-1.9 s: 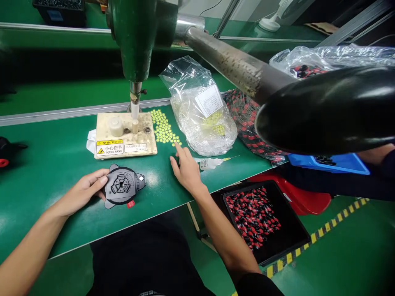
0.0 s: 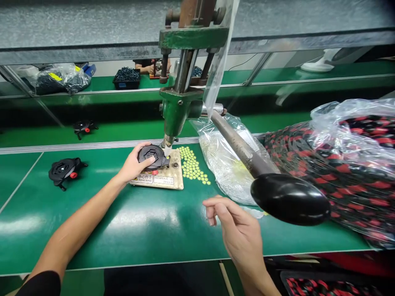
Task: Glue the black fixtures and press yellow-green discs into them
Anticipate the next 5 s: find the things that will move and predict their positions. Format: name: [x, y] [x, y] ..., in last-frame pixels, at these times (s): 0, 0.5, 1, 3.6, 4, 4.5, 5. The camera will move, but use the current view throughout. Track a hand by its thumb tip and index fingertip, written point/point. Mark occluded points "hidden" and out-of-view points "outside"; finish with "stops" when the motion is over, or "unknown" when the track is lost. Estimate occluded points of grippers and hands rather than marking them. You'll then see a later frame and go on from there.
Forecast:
black fixture with red knob: [152, 157] [152, 155] [153, 156] [182, 140] stops
black fixture with red knob: [84, 127] [84, 127] [84, 127] [111, 209] [148, 230] [147, 234] [149, 235]
white glue bottle with needle tip: [254, 214] [254, 214] hidden hidden [215, 228] [224, 210] [225, 245]
metal press lever with black knob: [256, 164] [236, 143] [211, 161] [244, 130] hidden hidden hidden
left hand: [156, 156]/[150, 144] [157, 161]/[153, 145] [158, 162]/[153, 145] [114, 214]/[111, 204] [148, 239]/[147, 225] [147, 242]/[146, 230] [150, 245]/[149, 231]
right hand: [216, 201]/[205, 205] [308, 176]/[236, 175] [209, 192]/[193, 198] unknown

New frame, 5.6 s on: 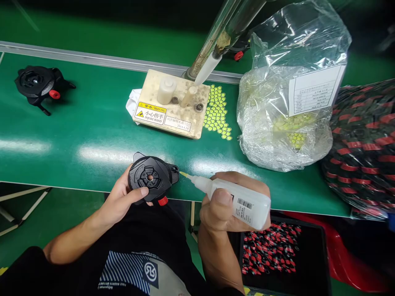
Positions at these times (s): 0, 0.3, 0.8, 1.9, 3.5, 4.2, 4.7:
black fixture with red knob: [151, 178] [151, 178] [151, 178] [152, 178] [151, 178] [149, 163] [139, 153]
white glue bottle with needle tip: [236, 201] [238, 203] [238, 201] [242, 202] [220, 204] [243, 167] [252, 167]
left hand: [151, 186]/[149, 173] [151, 186]/[149, 171] [152, 186]/[150, 172] [152, 186]/[151, 169] [152, 186]/[149, 167] [149, 167]/[146, 148] [134, 156]/[127, 136]
right hand: [215, 185]/[215, 186] [216, 188]/[217, 193] [217, 188]/[219, 188] [219, 186]/[219, 187] [193, 185]/[201, 182] [237, 169]/[248, 163] [228, 162]/[231, 155]

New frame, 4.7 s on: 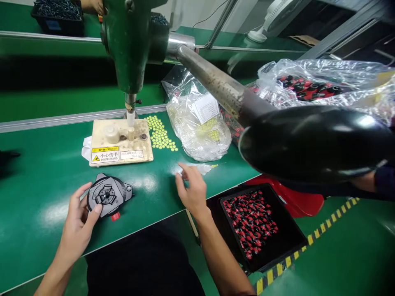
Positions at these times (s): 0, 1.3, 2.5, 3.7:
black fixture with red knob: [107, 196] [110, 196] [108, 201] [111, 130]
metal press lever with black knob: [253, 111] [253, 111] [253, 111] [211, 104]
small yellow-green disc: hidden [153, 169] [127, 193] hidden
left hand: [102, 202]/[91, 184] [103, 205]/[95, 186] [106, 208]/[96, 185] [108, 128]/[109, 116]
right hand: [180, 173]/[179, 166] [155, 171]/[153, 168] [125, 196]/[133, 201] [230, 127]/[191, 180]

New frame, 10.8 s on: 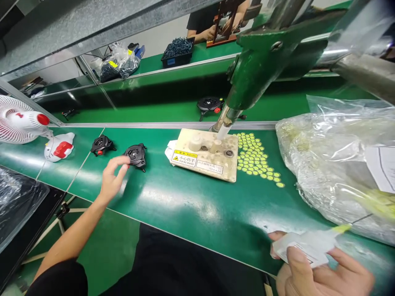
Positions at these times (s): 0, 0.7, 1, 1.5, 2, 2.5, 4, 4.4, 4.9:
black fixture with red knob: [135, 155] [169, 187] [182, 220] [188, 230] stops
white glue bottle with needle tip: [305, 246] [310, 248] [291, 237] [322, 276] [284, 266] [280, 263] [272, 258] [275, 266] [274, 266]
left hand: [130, 164]/[131, 160] [172, 186]/[170, 182] [181, 217]/[183, 212] [188, 225]/[194, 223] [187, 223]/[193, 224] [186, 223]/[192, 223] [186, 222]/[192, 222] [187, 223]/[191, 222] [188, 225]/[191, 223]
right hand: [282, 242]/[312, 236] [334, 255]/[299, 233] [321, 237]/[289, 229] [286, 242]/[278, 237] [244, 230]/[246, 229] [242, 228]/[244, 229] [238, 226]/[239, 225] [243, 233]/[241, 230] [240, 231]/[240, 229]

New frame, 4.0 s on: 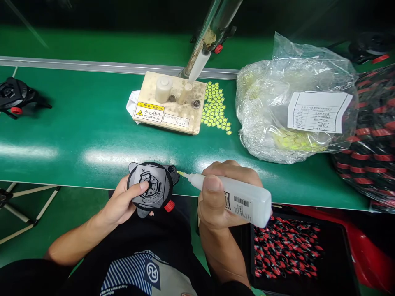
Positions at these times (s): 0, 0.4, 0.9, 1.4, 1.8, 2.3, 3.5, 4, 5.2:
black fixture with red knob: [150, 187] [150, 186] [151, 186] [152, 185] [152, 184] [152, 183] [147, 180] [139, 150] [139, 148]
white glue bottle with needle tip: [235, 197] [238, 205] [237, 205] [240, 207] [224, 205] [225, 211] [254, 178] [281, 178] [274, 172]
left hand: [150, 181]/[157, 178] [151, 181]/[156, 178] [153, 182]/[156, 179] [151, 184]/[155, 177] [154, 185]/[156, 176] [155, 186]/[154, 174] [150, 177]/[154, 173] [140, 144]/[140, 143] [138, 148]/[129, 126]
right hand: [204, 174]/[205, 173] [209, 181]/[207, 178] [207, 179]/[205, 177] [207, 181]/[205, 181] [194, 179]/[197, 183] [194, 184]/[198, 185] [288, 178]/[248, 164] [299, 184]/[277, 163] [224, 138]/[231, 126]

